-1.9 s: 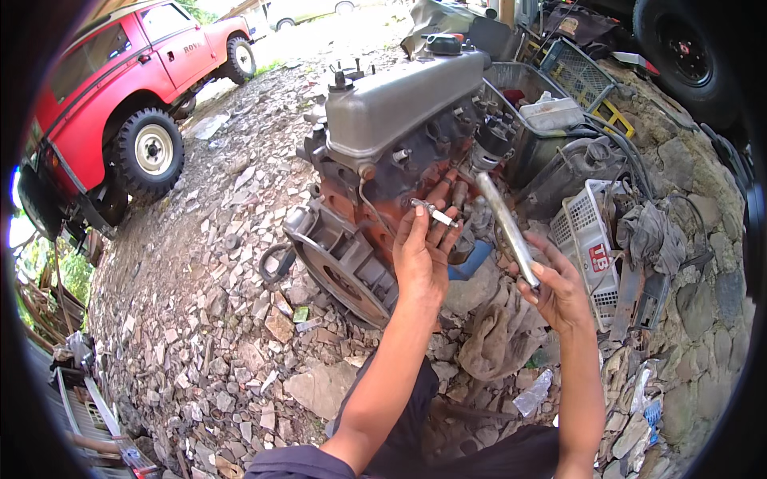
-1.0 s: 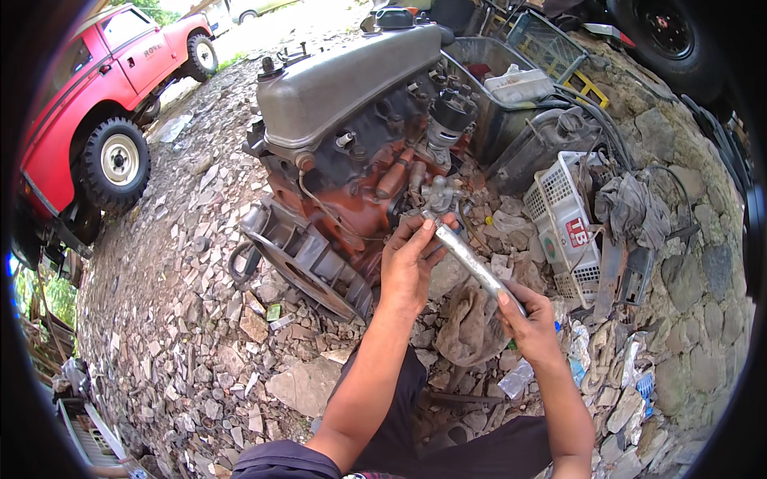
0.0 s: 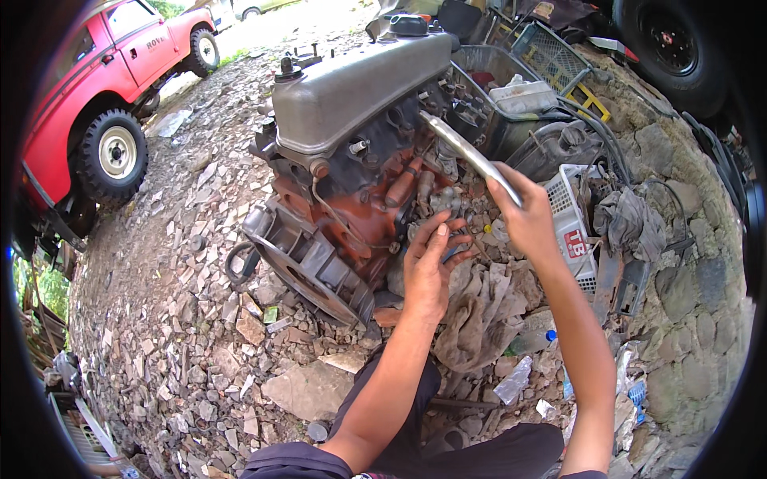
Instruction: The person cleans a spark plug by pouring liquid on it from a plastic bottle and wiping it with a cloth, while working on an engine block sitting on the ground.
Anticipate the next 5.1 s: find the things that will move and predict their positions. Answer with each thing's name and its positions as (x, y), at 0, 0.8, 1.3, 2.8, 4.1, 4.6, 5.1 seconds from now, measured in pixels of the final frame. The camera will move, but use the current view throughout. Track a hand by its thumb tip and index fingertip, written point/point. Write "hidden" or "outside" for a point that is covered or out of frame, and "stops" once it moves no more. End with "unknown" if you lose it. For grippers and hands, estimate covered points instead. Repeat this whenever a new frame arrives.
silver tubular socket wrench: (476, 160) (441, 112) (436, 114) (440, 114) stops
left hand: (442, 227)/(448, 214) (448, 233)/(462, 228) (453, 235)/(467, 230) (426, 98)/(442, 105) (434, 99)/(445, 110) (432, 99)/(443, 109) (432, 105)/(441, 110)
right hand: (490, 182)/(493, 171) (455, 118)/(452, 101) (449, 95)/(464, 95) (468, 107)/(483, 98) (468, 103)/(482, 103) (466, 95)/(481, 94) (472, 109)/(490, 113)

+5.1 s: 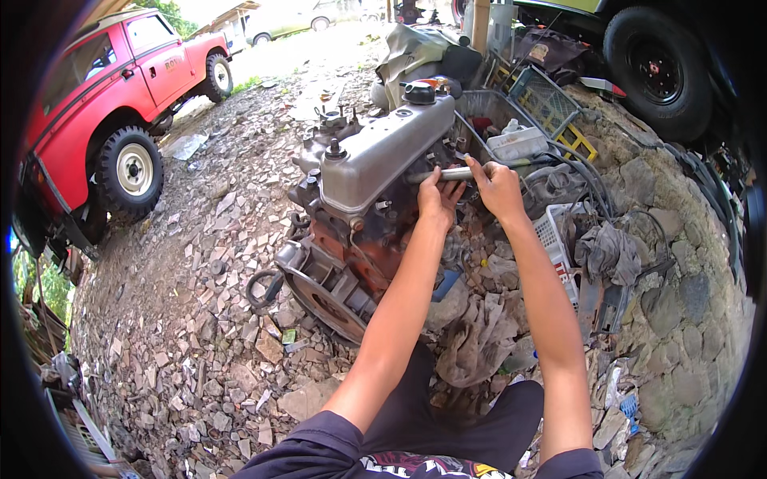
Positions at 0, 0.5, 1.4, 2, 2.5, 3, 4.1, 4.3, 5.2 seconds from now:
silver tubular socket wrench: (446, 175) (444, 175) (445, 166) (443, 165) (443, 165) (440, 170) (435, 190) (437, 188) (442, 176)
left hand: (437, 164)/(445, 168) (439, 164)/(444, 168) (438, 159)/(444, 165) (429, 154)/(437, 164) (431, 158)/(439, 168) (412, 131)/(377, 117) (401, 174)/(372, 134) stops
right hand: (469, 170)/(484, 170) (467, 166)/(476, 172) (467, 153)/(476, 151) (463, 146)/(475, 153) (460, 158)/(473, 159) (460, 157)/(470, 162) (450, 194)/(461, 207) (453, 185)/(462, 200) (456, 169)/(466, 186)

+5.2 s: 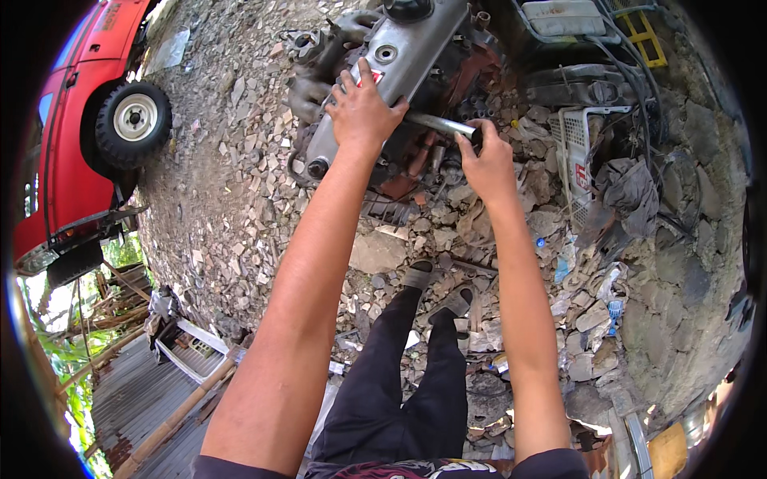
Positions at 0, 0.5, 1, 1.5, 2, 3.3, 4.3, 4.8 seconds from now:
right hand: (455, 127)/(471, 128) (460, 142)/(479, 138) (459, 134)/(476, 132) (456, 134)/(476, 125) (455, 131)/(472, 140) (453, 125)/(469, 119) (441, 124)/(461, 125) (450, 119)/(463, 122)

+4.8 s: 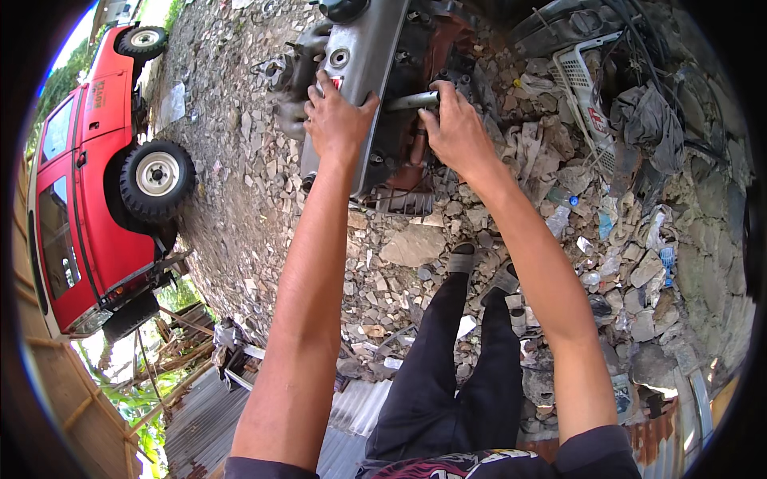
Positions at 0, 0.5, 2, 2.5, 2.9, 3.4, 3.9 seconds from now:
silver tubular socket wrench: (411, 102) (406, 108) (413, 113) (407, 105) (406, 103) (409, 102) (430, 107)
left hand: (373, 97)/(315, 73) (370, 98)/(311, 75) (371, 100)/(313, 78) (371, 98)/(313, 77) (370, 99)/(312, 79) (405, 128)/(403, 80) (419, 117)/(420, 99)
right hand: (417, 101)/(436, 98) (416, 106)/(439, 106) (431, 111)/(450, 108) (422, 105)/(438, 102) (420, 104)/(438, 105) (424, 119)/(430, 96) (417, 154)/(427, 138)

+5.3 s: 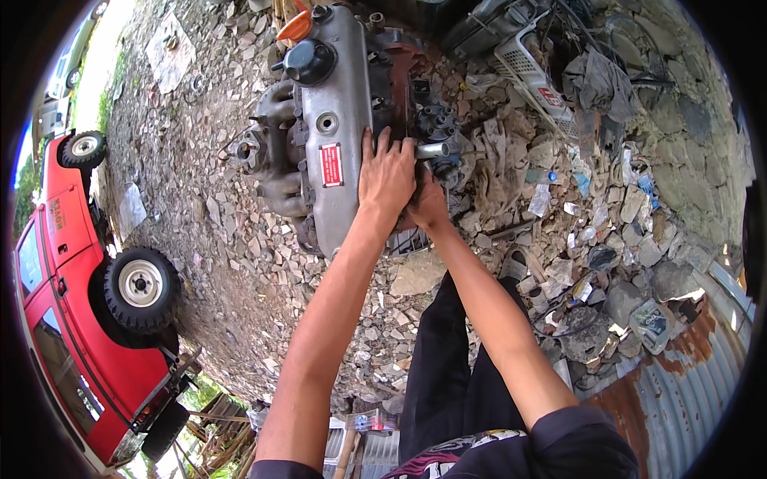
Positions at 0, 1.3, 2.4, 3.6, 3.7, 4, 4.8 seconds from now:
silver tubular socket wrench: (424, 151) (425, 145) (411, 148) (409, 160) stops
long screwdriver with brown handle: hidden (438, 239) (424, 167) (429, 181) (430, 181) (429, 183) (420, 180)
left hand: (411, 161)/(404, 144) (409, 160)/(406, 142) (406, 200)/(407, 197) (408, 216)/(400, 219) (409, 217)/(398, 220) (410, 218)/(397, 219) (349, 192)/(380, 208)
right hand: (411, 189)/(419, 155) (440, 275)/(430, 289) (415, 194)/(423, 204) (418, 170)/(422, 158) (419, 170)/(421, 158) (418, 167)/(415, 157) (412, 164)/(416, 153)

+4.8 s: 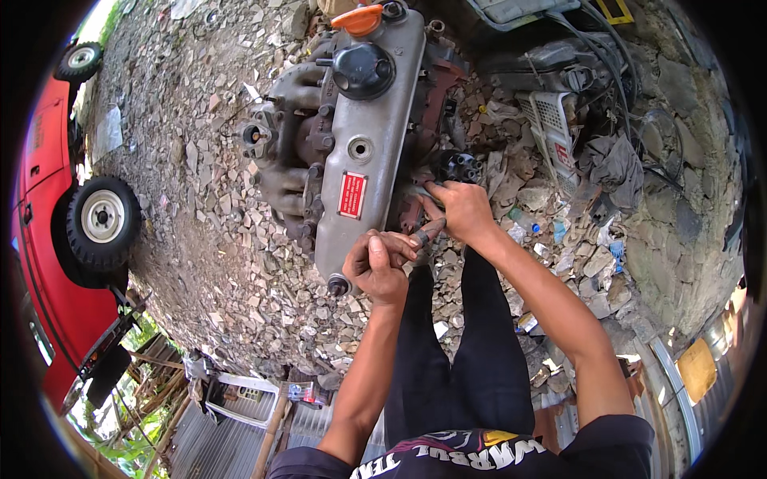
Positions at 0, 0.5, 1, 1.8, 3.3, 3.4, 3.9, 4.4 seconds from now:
long screwdriver with brown handle: (431, 229) (432, 223) (434, 236) (449, 235) (448, 224) stops
left hand: (369, 237)/(392, 255) (371, 219)/(392, 243) (345, 250)/(364, 252) (416, 250)/(425, 255) (441, 241)/(443, 270) (441, 242)/(442, 272) (442, 243)/(437, 278) (442, 238)/(436, 272)
right hand: (423, 199)/(429, 189) (423, 195)/(432, 189) (449, 219)/(439, 189) (443, 223)/(436, 197) (436, 204)/(421, 183) (437, 205)/(421, 183) (438, 203)/(424, 184) (437, 197)/(421, 179)

